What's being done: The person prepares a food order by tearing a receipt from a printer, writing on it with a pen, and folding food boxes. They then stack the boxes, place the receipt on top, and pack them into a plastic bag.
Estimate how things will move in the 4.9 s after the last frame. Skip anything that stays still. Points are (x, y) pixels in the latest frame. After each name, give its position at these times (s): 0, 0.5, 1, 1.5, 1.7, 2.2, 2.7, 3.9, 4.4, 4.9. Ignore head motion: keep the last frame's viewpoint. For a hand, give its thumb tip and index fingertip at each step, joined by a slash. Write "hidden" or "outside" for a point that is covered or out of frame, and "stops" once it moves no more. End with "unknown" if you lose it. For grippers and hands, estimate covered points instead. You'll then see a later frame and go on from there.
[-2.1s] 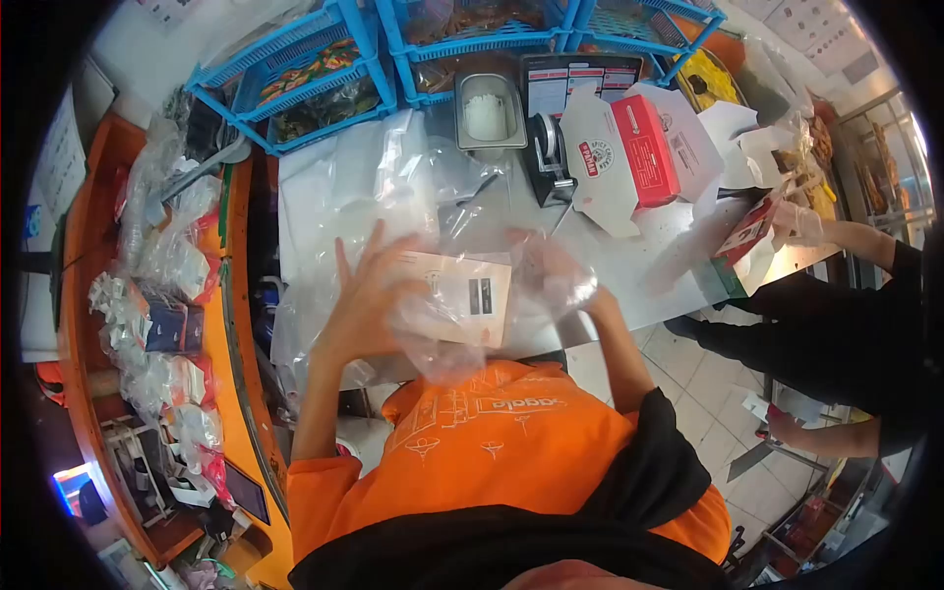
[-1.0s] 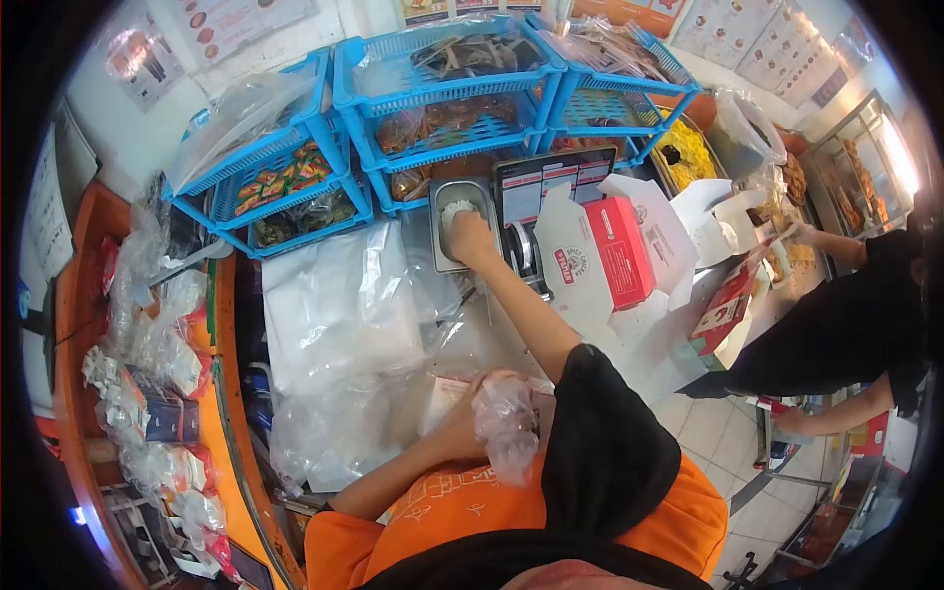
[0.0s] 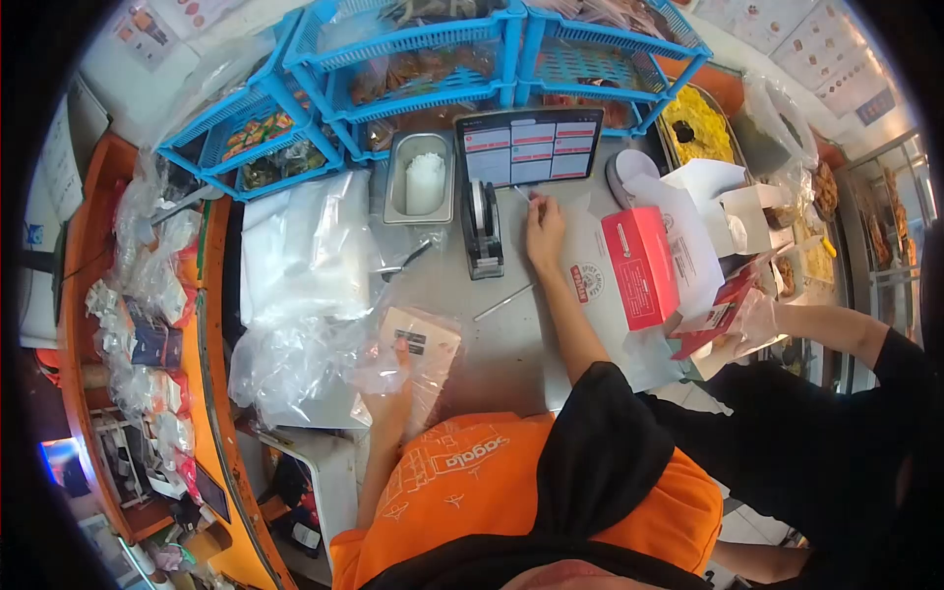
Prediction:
red-and-white Si Paman boxes in clear bag: (411, 361) (415, 366) (414, 363) (415, 360) (418, 359) (414, 353) (399, 371) (357, 425) (127, 492) (56, 417)
thin white cable tie: (522, 193) (518, 184) (505, 179) (505, 193) (491, 214) (454, 276) (413, 348) hidden hidden hidden
left hand: (405, 343)/(391, 340) (400, 343)/(388, 347) (406, 343)/(395, 346) (397, 339)/(392, 345) (400, 329)/(395, 332) (404, 362)/(393, 355) (397, 354)/(395, 343) (288, 478)/(259, 451) (223, 539)/(231, 536) (132, 513)/(109, 489)
right hand: (533, 203)/(534, 197) (523, 191)/(523, 192) (518, 191)/(517, 187) (515, 212)/(515, 207) (470, 344)/(465, 337) (405, 367)/(421, 374) (409, 357)/(418, 341) (348, 406)/(341, 398) (70, 451)/(77, 448) unknown

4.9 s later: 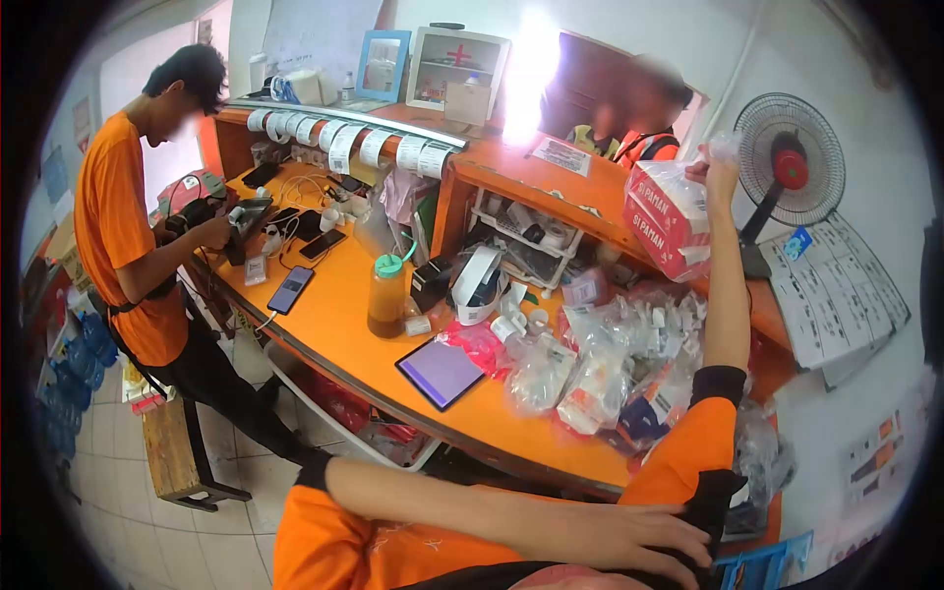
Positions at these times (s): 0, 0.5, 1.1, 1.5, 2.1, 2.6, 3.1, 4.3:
red-and-white Si Paman boxes in clear bag: (674, 215) (658, 202) (576, 146) (570, 149) hidden hidden hidden hidden
long printed receipt strip: (476, 283) (476, 283) (476, 283) (476, 283) (380, 239) (444, 328) (499, 430) (501, 430)
left hand: outside (582, 447)/(594, 448) (547, 435)/(582, 415) (492, 333)/(495, 323) (357, 216)/(342, 195) (464, 286)/(465, 243) (503, 437)/(511, 402) (511, 450)/(509, 409)
right hand: (704, 146)/(699, 148) (663, 209)/(698, 191) (574, 151)/(617, 130) (509, 225)/(514, 210) (486, 289)/(489, 282) (519, 496)/(512, 485) (479, 479)/(479, 482) (444, 477)/(440, 479)

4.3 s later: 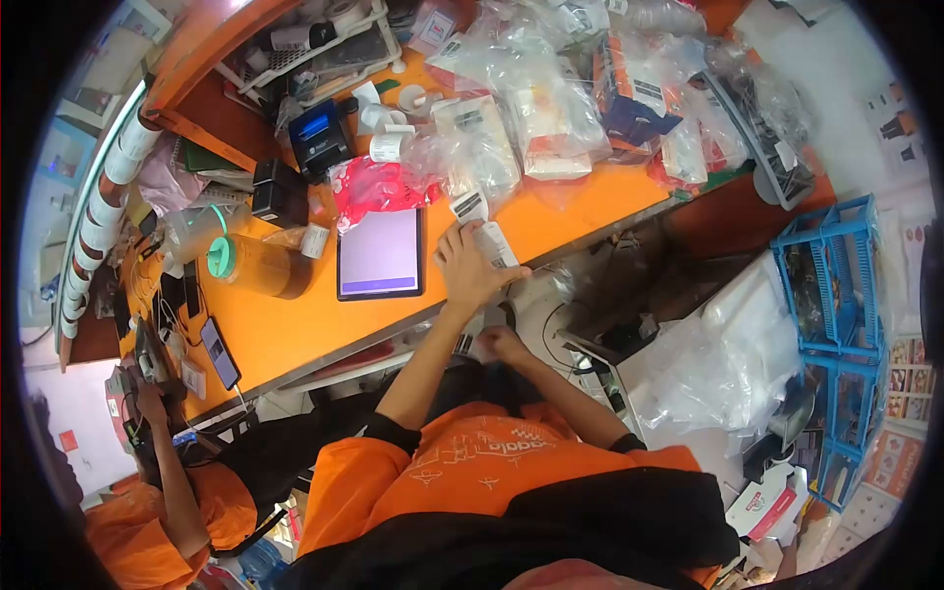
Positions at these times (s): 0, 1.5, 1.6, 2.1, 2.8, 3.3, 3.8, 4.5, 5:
long printed receipt strip: (490, 240) (509, 250) (510, 252) (507, 236) (392, 242) (415, 302) (633, 480) (734, 561) outside
left hand: (521, 264)/(477, 224) (512, 243)/(503, 230) (502, 232)/(489, 215) (535, 257)/(503, 226) (396, 244)/(350, 209) (412, 286)/(387, 239) (660, 459)/(691, 418) (755, 540)/(771, 523) (717, 565)/(717, 558)
right hand: (488, 331)/(486, 334) (531, 268)/(541, 250) (530, 297)/(534, 285) (524, 316)/(519, 321) (433, 146)/(440, 129) (447, 334)/(452, 320) (618, 507)/(629, 495) (721, 568)/(725, 565) outside

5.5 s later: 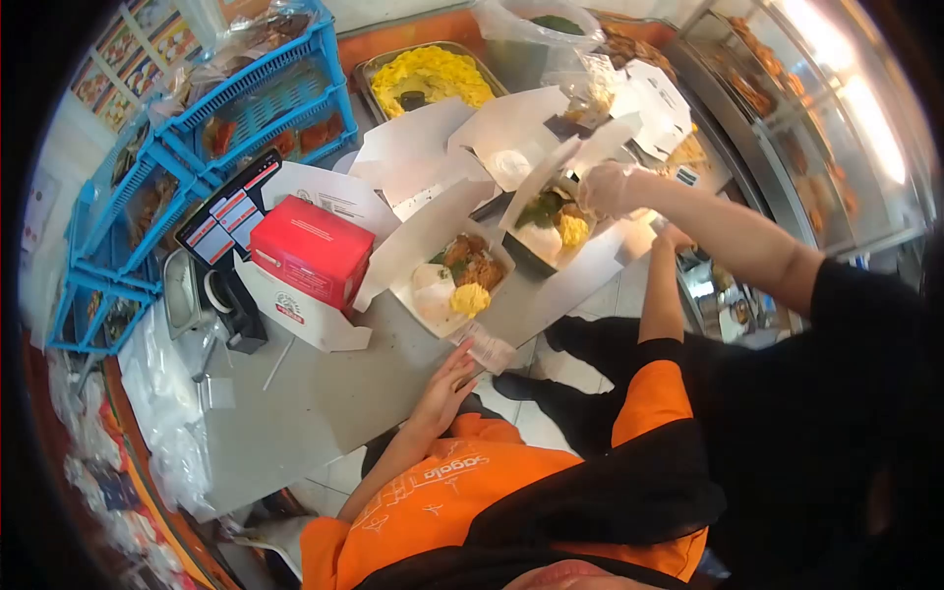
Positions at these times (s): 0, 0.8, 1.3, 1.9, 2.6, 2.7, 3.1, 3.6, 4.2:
short order receipt with QR code: (488, 348) (445, 375) (277, 428) (277, 418) stops
thin pale pen: (279, 363) (279, 363) (274, 369) (294, 402) (311, 403) (307, 399) (319, 400) (311, 427) (329, 415)
left hand: (468, 366)/(472, 343) (437, 379)/(435, 361) (284, 436)/(251, 407) (293, 451)/(247, 412) unknown
right hand: (626, 217)/(622, 215) (646, 151)/(646, 142) (283, 361)/(272, 357) (266, 419)/(262, 413) (285, 419)/(280, 419) (282, 420)/(277, 421) (291, 417)/(287, 418) (284, 437)/(280, 438) (302, 433)/(295, 431)

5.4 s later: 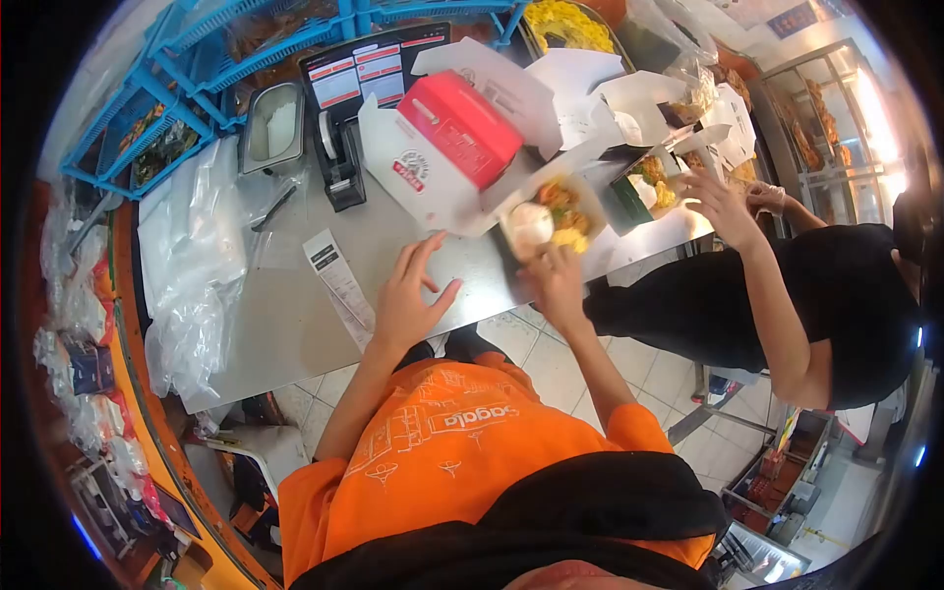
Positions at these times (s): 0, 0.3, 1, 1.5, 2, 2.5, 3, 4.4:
red meal box with chicken logo: (550, 218) (520, 253) (520, 253) (515, 265) (518, 262) (511, 276) (293, 344) hidden
left hand: (449, 287)/(441, 239) (469, 291)/(415, 232) (470, 280)/(431, 247) (461, 281)/(451, 257) (497, 279)/(471, 245) (508, 320)/(522, 287) (318, 384)/(307, 365) (205, 476)/(213, 468)
right hand: (531, 272)/(532, 261) (576, 276)/(588, 235) (572, 253)/(580, 221) (572, 264)/(572, 248) (547, 268)/(555, 228) (539, 305)/(535, 272) (388, 338)/(378, 278) (119, 416)/(113, 404)

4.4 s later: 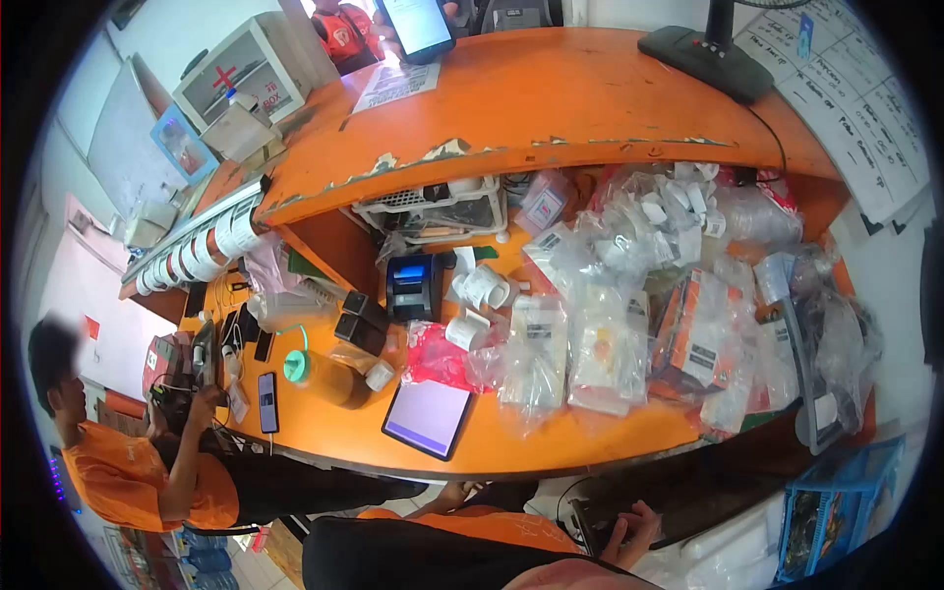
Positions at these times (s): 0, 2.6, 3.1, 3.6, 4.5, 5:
cream food box in clear bag: (534, 358) (481, 37) hidden hidden hidden hidden
right hand: (624, 521)/(640, 506) (451, 81)/(477, 37) outside outside outside outside

